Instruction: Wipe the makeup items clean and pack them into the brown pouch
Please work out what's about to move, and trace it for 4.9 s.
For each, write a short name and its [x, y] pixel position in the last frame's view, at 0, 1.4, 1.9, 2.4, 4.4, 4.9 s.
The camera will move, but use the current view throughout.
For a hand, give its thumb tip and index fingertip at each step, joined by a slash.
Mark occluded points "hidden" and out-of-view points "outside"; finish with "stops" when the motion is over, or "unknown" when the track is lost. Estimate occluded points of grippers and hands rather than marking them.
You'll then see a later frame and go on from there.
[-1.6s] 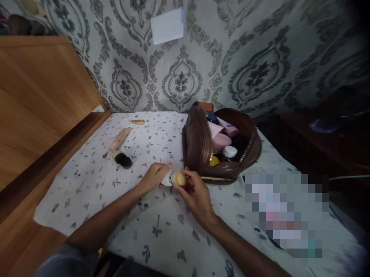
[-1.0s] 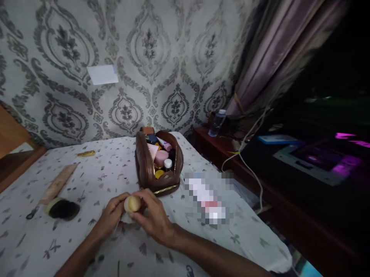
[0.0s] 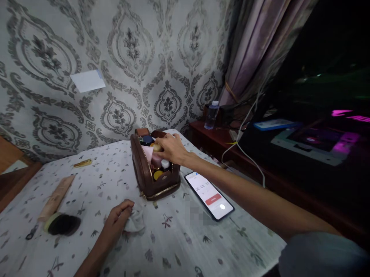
white wipe: [135, 221] hidden hidden [140, 215] [111, 218] [111, 216]
green jar with dark lid: [55, 224] [55, 224] [55, 224] [55, 224] [121, 222] [120, 224]
right hand: [156, 151]/[157, 149] [161, 152]/[160, 151] [157, 145]/[158, 145] [153, 146]/[153, 142] [108, 244]/[109, 221] [107, 248]/[113, 229]

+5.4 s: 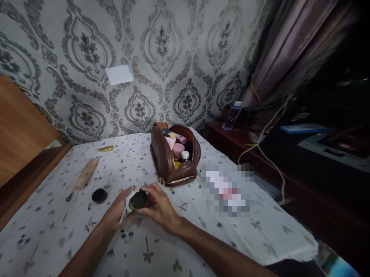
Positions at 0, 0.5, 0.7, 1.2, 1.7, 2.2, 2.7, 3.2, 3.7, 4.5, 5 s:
white wipe: [128, 205] [128, 198] [129, 196] [135, 201] [131, 198] [128, 197] [130, 199] [128, 196] [125, 195] [133, 196] [136, 193]
green jar with dark lid: [138, 201] [135, 206] [139, 195] [147, 194] [145, 195] [142, 198] [142, 194] [141, 197] [139, 198] [140, 199] [145, 194]
left hand: [139, 187]/[137, 196] [132, 187]/[134, 188] [137, 190]/[139, 184] [138, 190]/[141, 204] [133, 190]/[138, 198] [133, 191]/[139, 194] [138, 198]/[141, 189] [132, 191]/[135, 199] [129, 195]/[133, 191] [132, 186]/[139, 190] [136, 191]/[141, 185]
right hand: [134, 212]/[136, 190] [131, 220]/[132, 197] [134, 210]/[139, 189] [137, 204]/[142, 187] [135, 207]/[141, 193] [133, 215]/[140, 194] [136, 204]/[143, 194] [133, 210]/[136, 193] [134, 210]/[142, 197] [133, 212]/[137, 197] [143, 194]/[144, 191]

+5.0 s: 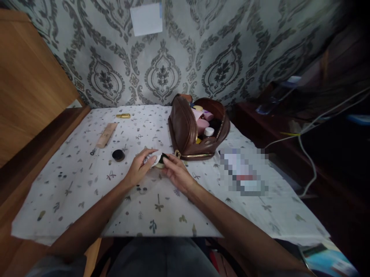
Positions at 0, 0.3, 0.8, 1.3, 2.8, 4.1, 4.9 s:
white wipe: [155, 158] [156, 159] [146, 154] [156, 161] [146, 160] [155, 158] [154, 162]
green jar with dark lid: [161, 161] [163, 160] [155, 164] [159, 160] [156, 166] [157, 166] [161, 163]
left hand: [156, 156]/[159, 152] [161, 162]/[161, 154] [143, 148]/[142, 161] [156, 159]/[161, 154] [144, 149]/[151, 158] [166, 175]/[162, 150] [162, 168]/[163, 153]
right hand: [163, 159]/[162, 157] [166, 157]/[165, 156] [159, 163]/[157, 157] [162, 161]/[160, 157] [159, 156]/[148, 176] [161, 159]/[156, 163] [163, 158]/[160, 160]

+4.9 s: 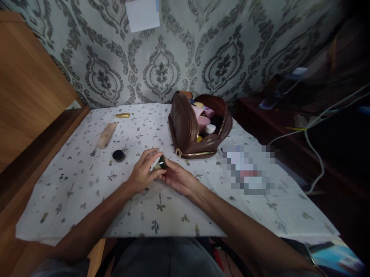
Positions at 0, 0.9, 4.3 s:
green jar with dark lid: [161, 163] [161, 165] [208, 133]
left hand: [163, 168]/[163, 153] [162, 168]/[164, 157] [152, 163]/[153, 163]
right hand: [163, 157]/[160, 159] [161, 160]/[160, 164] [224, 112]/[226, 119]

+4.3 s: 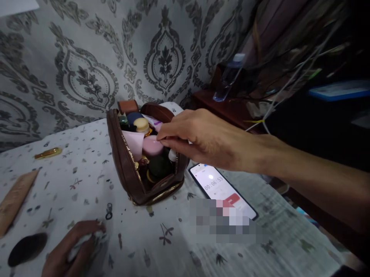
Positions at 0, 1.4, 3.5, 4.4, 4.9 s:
white wipe: [87, 246] [6, 266] hidden hidden hidden
gold cosmetic tube: [49, 153] [49, 153] [125, 260] [148, 256] [129, 224]
left hand: [90, 238]/[96, 229] [8, 260]/[27, 244] unknown
right hand: [161, 141]/[170, 149] outside [137, 255]/[145, 254] unknown

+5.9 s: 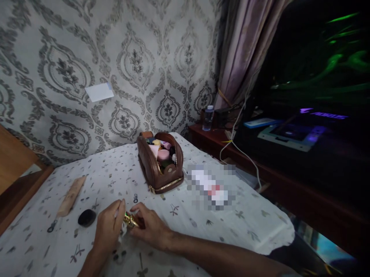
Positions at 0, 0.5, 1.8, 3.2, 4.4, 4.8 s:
white wipe: [123, 229] [122, 239] [133, 201] [128, 213] [113, 206] [125, 208]
gold cosmetic tube: [133, 221] [126, 218] hidden [135, 222] [124, 220] [132, 218]
left hand: [126, 203]/[122, 217] [131, 202]/[127, 212] [129, 205]/[132, 201] [133, 212]/[131, 199] [118, 199]/[121, 199] [129, 205]/[130, 192]
right hand: [132, 235]/[130, 219] [125, 234]/[129, 221] [129, 216]/[129, 202] [129, 214]/[131, 215] [123, 236]/[123, 221] [129, 218]/[130, 213]

